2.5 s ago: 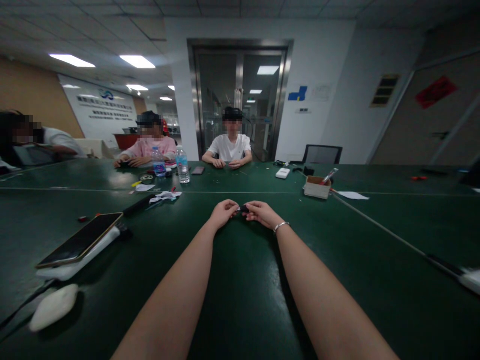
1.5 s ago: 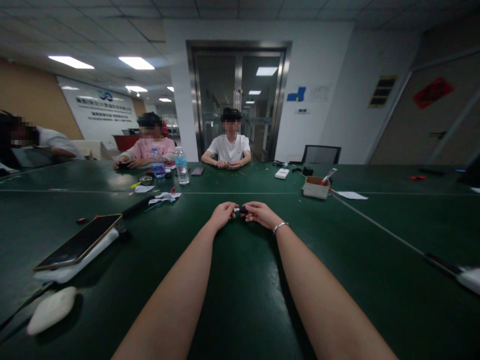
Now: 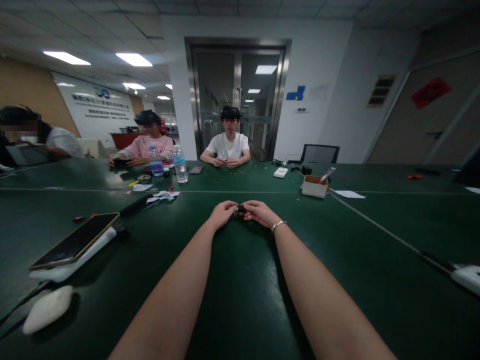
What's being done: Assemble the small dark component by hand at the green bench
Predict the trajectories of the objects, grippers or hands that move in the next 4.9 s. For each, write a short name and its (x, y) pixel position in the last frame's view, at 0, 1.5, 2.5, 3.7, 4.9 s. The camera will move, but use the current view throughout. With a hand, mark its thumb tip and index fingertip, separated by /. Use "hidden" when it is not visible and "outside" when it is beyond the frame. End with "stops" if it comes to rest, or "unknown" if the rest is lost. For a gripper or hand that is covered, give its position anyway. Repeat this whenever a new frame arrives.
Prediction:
right hand: (243, 206)/(242, 205) (244, 206)/(242, 205) (244, 201)/(243, 199) (245, 207)/(246, 194) (244, 205)/(242, 200)

